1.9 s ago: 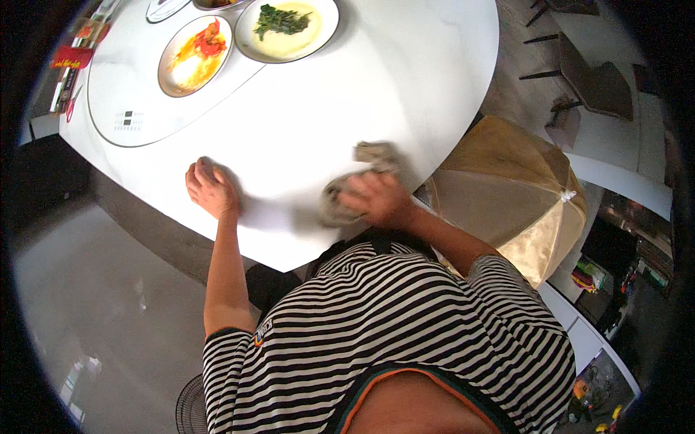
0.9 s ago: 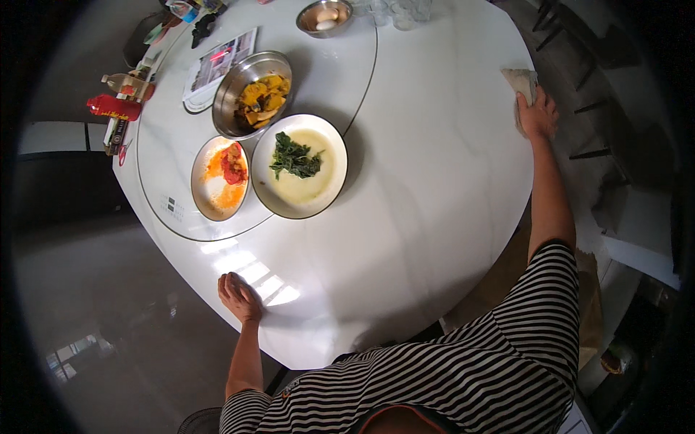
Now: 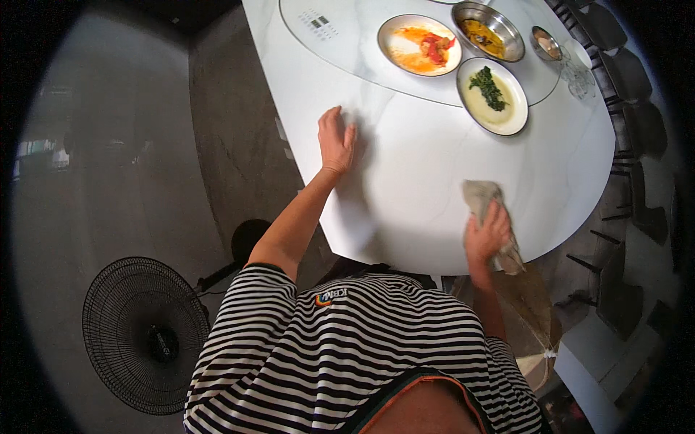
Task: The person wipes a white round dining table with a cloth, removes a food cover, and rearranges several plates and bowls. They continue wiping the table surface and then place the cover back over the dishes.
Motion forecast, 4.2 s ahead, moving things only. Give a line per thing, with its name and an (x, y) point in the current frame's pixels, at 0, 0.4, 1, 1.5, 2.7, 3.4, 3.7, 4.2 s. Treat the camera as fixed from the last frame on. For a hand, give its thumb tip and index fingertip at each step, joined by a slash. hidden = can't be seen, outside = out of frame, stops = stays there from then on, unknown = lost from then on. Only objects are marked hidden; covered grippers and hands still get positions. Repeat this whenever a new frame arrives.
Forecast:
grey-beige wiping cloth: (491, 222) (398, 113) (358, 219) (446, 287) hidden hidden hidden hidden
tan mesh food cover: (521, 320) (521, 320) (521, 320) (521, 320) (521, 320) (496, 355) (494, 337) (533, 368)
left hand: (349, 127)/(335, 110) (272, 189)/(262, 180) (284, 185)/(278, 174) (366, 196)/(373, 189) (450, 389)/(459, 393) (505, 375)/(519, 372) (506, 348)/(512, 335) (536, 393)/(530, 389)
right hand: (473, 214)/(496, 199) (374, 115)/(383, 87) (351, 249)/(332, 228) (434, 300)/(453, 292) (404, 378)/(409, 373) (419, 392)/(423, 389) (433, 392)/(438, 388) (443, 383)/(449, 378)

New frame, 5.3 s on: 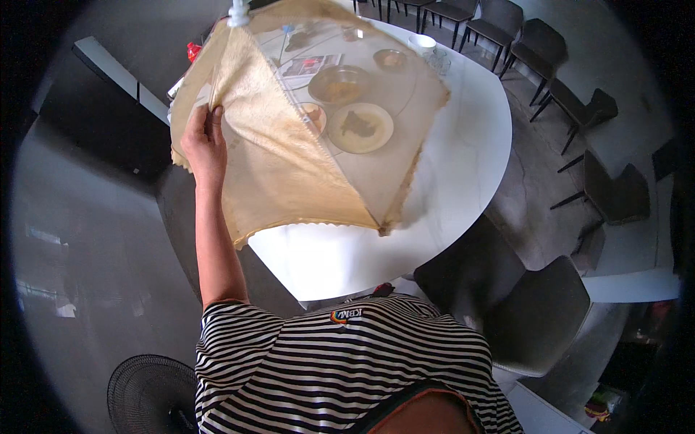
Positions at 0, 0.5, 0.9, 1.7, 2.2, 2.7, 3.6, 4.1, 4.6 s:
grey-beige wiping cloth: hidden hidden hidden hidden (492, 424) (578, 400) (611, 307) (613, 227) (593, 180)
tan mesh food cover: (304, 125) (309, 129) (323, 140) (325, 129) stops
left hand: (218, 107)/(212, 112) (253, 103)/(250, 103) (265, 117)/(256, 109) (499, 359)/(509, 360) (564, 374)/(573, 374) (576, 385)/(582, 377) (622, 286)/(619, 289) (602, 205)/(597, 208) (589, 169)/(585, 162)
right hand: (461, 323)/(469, 313) (456, 334)/(464, 324) (449, 354)/(458, 345) (421, 427)/(429, 423) outside (581, 406)/(582, 401) (611, 322)/(611, 308) (626, 238)/(622, 229) (599, 165)/(597, 158)

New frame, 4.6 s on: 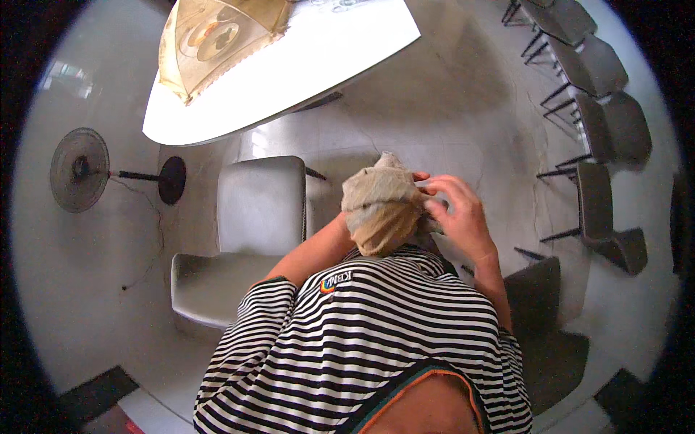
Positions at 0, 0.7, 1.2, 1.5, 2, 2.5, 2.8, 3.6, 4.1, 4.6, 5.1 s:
grey-beige wiping cloth: (382, 206) (227, 121) (262, 108) (255, 117) (209, 135) (156, 131) (163, 135) (186, 147) (264, 121) (288, 99) (398, 62)
left hand: (394, 187)/(412, 178) (196, 123)/(204, 112) (292, 98)/(251, 112) (268, 111)/(246, 131) (213, 133)/(199, 151) (155, 136)/(147, 147) (144, 122)/(143, 129) (183, 148)/(178, 165) (264, 121)/(260, 145) (294, 109)/(310, 117) (251, 104)/(249, 96)
right hand: (433, 204)/(434, 189) (455, 128)/(453, 126) (390, 50)/(387, 51) (338, 53)/(333, 53) (276, 74)/(266, 72) (259, 80)/(255, 72) (261, 80)/(258, 71) (252, 86)/(243, 77) (320, 66)/(309, 57) (308, 113)/(280, 96) (410, 60)/(399, 44)

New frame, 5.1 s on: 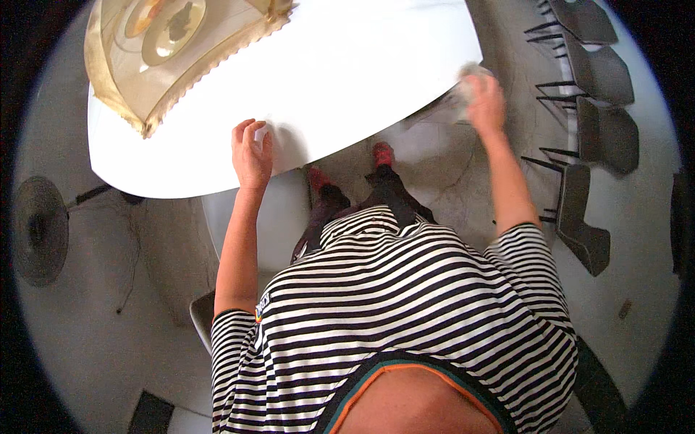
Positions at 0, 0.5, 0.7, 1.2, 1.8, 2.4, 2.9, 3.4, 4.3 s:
grey-beige wiping cloth: (462, 95) (393, 135) (407, 130) (483, 68) (424, 99) (462, 40) (463, 16) (477, 72) (462, 95)
left hand: (265, 135)/(262, 124) (303, 102)/(306, 87) (297, 106)/(302, 88) (288, 116)/(293, 98) (295, 107)/(297, 91) (291, 112)/(293, 95) (287, 118)/(291, 99) (293, 109)/(297, 89) (293, 109)/(297, 93)
right hand: (476, 97)/(471, 75) (400, 126)/(412, 118) (420, 113)/(427, 116) (477, 50)/(493, 54) (378, 121)/(378, 85) (453, 23)/(473, 15) outside (476, 54)/(495, 62) (472, 74)/(478, 91)

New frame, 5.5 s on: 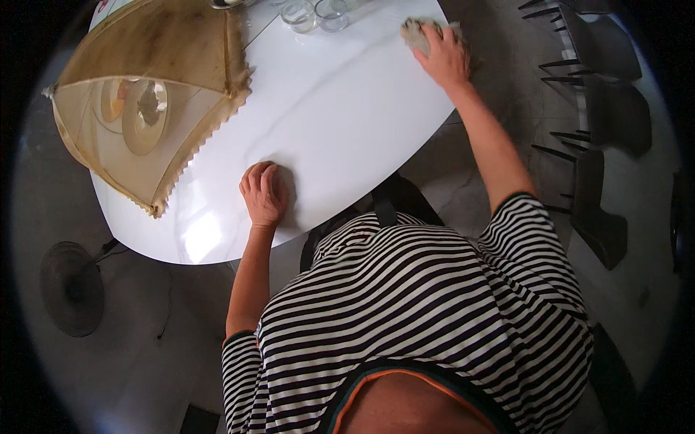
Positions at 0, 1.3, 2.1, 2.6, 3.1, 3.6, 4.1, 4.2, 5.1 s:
grey-beige wiping cloth: (429, 38) (423, 79) (430, 104) (398, 82) (261, 222) (244, 255) (183, 257) (191, 264) (498, 73)
left hand: (278, 183)/(275, 165) (283, 184)/(276, 168) (282, 179)/(277, 164) (283, 181)/(276, 173) (272, 277)/(264, 274) (287, 285)/(281, 283) (291, 299)/(287, 298) (294, 295)/(291, 294) (353, 250)/(349, 245)
right hand: (417, 49)/(423, 26) (433, 73)/(441, 49) (430, 108)/(446, 83) (397, 80)/(407, 52) (280, 229)/(248, 226) (256, 249)/(236, 260) (178, 262)/(162, 263) (197, 258)/(182, 268) (487, 71)/(489, 43)

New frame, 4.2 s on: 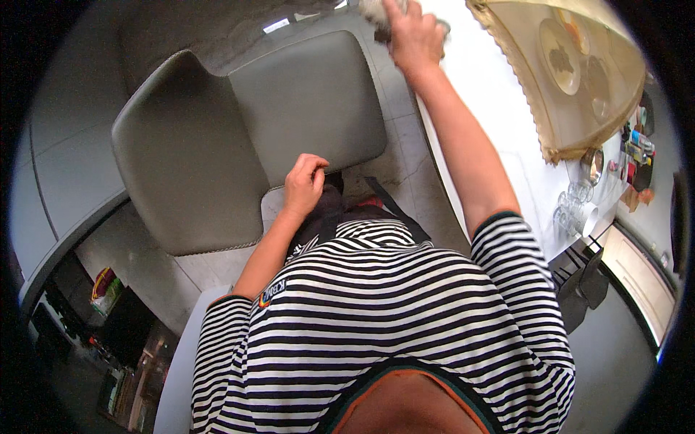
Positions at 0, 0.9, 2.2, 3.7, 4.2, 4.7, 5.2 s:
grey-beige wiping cloth: (393, 20) (512, 298) (498, 293) (443, 53) outside outside outside
left hand: (320, 167)/(323, 164) (403, 235)/(409, 231) (504, 314)/(515, 303) (459, 84)/(460, 48) outside outside outside
right hand: (400, 31)/(392, 4) (513, 292)/(529, 291) (486, 290)/(510, 275) (496, 163)/(515, 152) (499, 172)/(515, 163) (493, 172)/(511, 160) (490, 158)/(511, 153)

